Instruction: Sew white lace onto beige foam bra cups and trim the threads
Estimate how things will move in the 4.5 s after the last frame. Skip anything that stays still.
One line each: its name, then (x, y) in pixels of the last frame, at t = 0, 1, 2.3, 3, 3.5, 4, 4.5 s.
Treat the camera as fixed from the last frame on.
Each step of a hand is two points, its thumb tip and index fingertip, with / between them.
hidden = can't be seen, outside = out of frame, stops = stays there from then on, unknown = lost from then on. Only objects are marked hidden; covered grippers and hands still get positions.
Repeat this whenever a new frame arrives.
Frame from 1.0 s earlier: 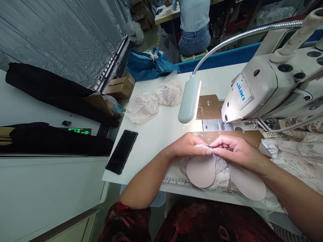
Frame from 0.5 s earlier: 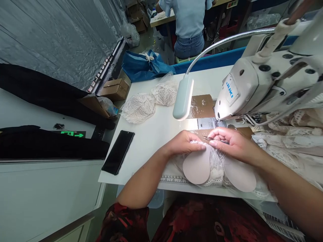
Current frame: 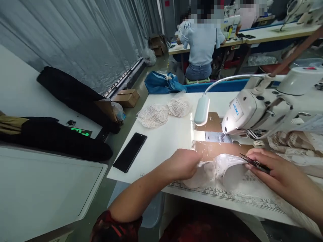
black thread snips: (256, 164) (244, 178) outside outside outside outside (219, 168)
beige foam cup with white lace: hidden hidden outside outside (295, 201) (219, 198) (209, 202)
beige foam cup with white lace: hidden hidden outside (311, 176) (238, 161) (196, 152) (205, 147)
left hand: (195, 167)/(197, 167) (198, 149)/(201, 139) outside outside unknown
right hand: (245, 165)/(242, 163) (241, 175)/(235, 176) outside outside outside outside (220, 173)/(210, 169)

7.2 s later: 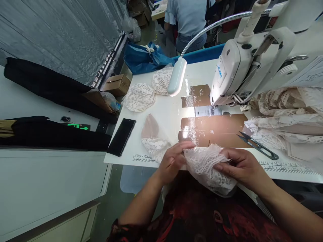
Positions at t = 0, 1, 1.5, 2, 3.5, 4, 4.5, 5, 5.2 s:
beige foam cup with white lace: (209, 168) (209, 171) (209, 173) (214, 153) (213, 141) (210, 161) (214, 156) stops
left hand: (188, 158)/(195, 151) (207, 167)/(205, 163) (202, 166)/(202, 164) (216, 169)/(217, 151) (190, 148)/(187, 134) (212, 154)/(211, 156) (214, 139)/(211, 147) (216, 144)/(214, 147) (217, 143)/(214, 147)
right hand: (211, 164)/(219, 170) (208, 160)/(213, 166) (210, 167)/(214, 170) (229, 144)/(228, 146) (231, 133)/(230, 131) (210, 155)/(216, 156) (212, 145)/(217, 146) (215, 148)/(220, 149) (214, 147)/(218, 148)

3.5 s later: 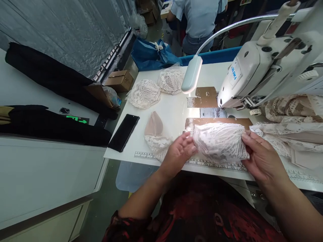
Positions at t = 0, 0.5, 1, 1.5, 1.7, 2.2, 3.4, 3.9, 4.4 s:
beige foam cup with white lace: (220, 143) (219, 161) (225, 155) (227, 156) (226, 156) (174, 128) (202, 115) (203, 112) (204, 115)
left hand: (197, 147)/(192, 134) (220, 155)/(218, 157) (223, 141)/(217, 148) (224, 146)/(221, 148) (225, 145)/(221, 148) (169, 108)/(164, 113) unknown
right hand: (238, 136)/(237, 134) (217, 156)/(223, 157) (219, 146)/(223, 148) (222, 149)/(227, 151) (221, 148)/(224, 150) (215, 136)/(205, 134) (229, 127)/(216, 124) (229, 127)/(216, 121) (230, 121)/(220, 121)

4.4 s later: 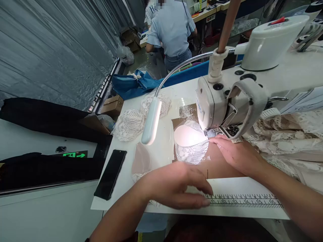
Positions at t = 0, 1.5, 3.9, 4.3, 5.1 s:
beige foam cup with white lace: (191, 142) (191, 141) (142, 158) stops
beige foam cup with white lace: (143, 161) (143, 161) (216, 180) (201, 191) (203, 199)
left hand: (209, 207)/(215, 203) (203, 144)/(205, 139) (182, 220)/(180, 176) (176, 223)/(188, 200) (176, 195)/(184, 195)
right hand: (220, 143)/(210, 142) (222, 148)/(206, 143) (207, 227)/(204, 224) (213, 206)/(219, 202) (208, 204)/(200, 177)

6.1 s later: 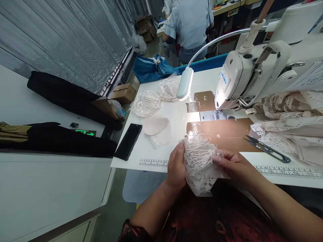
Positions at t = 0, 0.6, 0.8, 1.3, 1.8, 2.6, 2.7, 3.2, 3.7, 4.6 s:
beige foam cup with white lace: (202, 163) (209, 164) (215, 160) (210, 169) (212, 167) (209, 157) (193, 139) (199, 120) (199, 121) (200, 116)
left hand: (183, 142)/(194, 146) (205, 170)/(206, 164) (187, 163)/(183, 166) (210, 173)/(210, 166) (207, 159)/(210, 163) (197, 137)/(193, 144) (181, 124)/(179, 131) (219, 130)/(213, 132) (215, 125)/(217, 124) (213, 118)/(218, 116)
right hand: (213, 156)/(207, 162) (216, 158)/(219, 160) (225, 157)/(227, 156) (212, 159)/(212, 164) (211, 155)/(213, 160) (218, 144)/(215, 143) (226, 135)/(222, 134) (230, 126)/(219, 125) (224, 127)/(216, 127) (234, 125)/(217, 119)

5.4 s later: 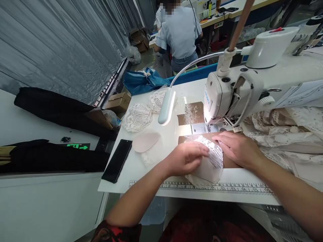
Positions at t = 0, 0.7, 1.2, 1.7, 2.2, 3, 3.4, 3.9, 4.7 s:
beige foam cup with white lace: (206, 161) (210, 163) (208, 162) (209, 162) (208, 163) (204, 160) (202, 159) (200, 152) (199, 150)
left hand: (199, 158)/(211, 158) (211, 163)/(213, 151) (211, 163)/(208, 149) (211, 165)/(209, 151) (208, 167)/(206, 154) (206, 153)/(210, 142) (206, 148)/(209, 136) (202, 144)/(206, 131) (201, 140)/(197, 145)
right hand: (221, 142)/(212, 140) (218, 144)/(219, 147) (219, 145)/(223, 150) (222, 136)/(225, 144) (218, 136)/(219, 141) (216, 143)/(211, 143) (220, 141)/(211, 139) (221, 138)/(211, 134) (221, 147)/(212, 148)

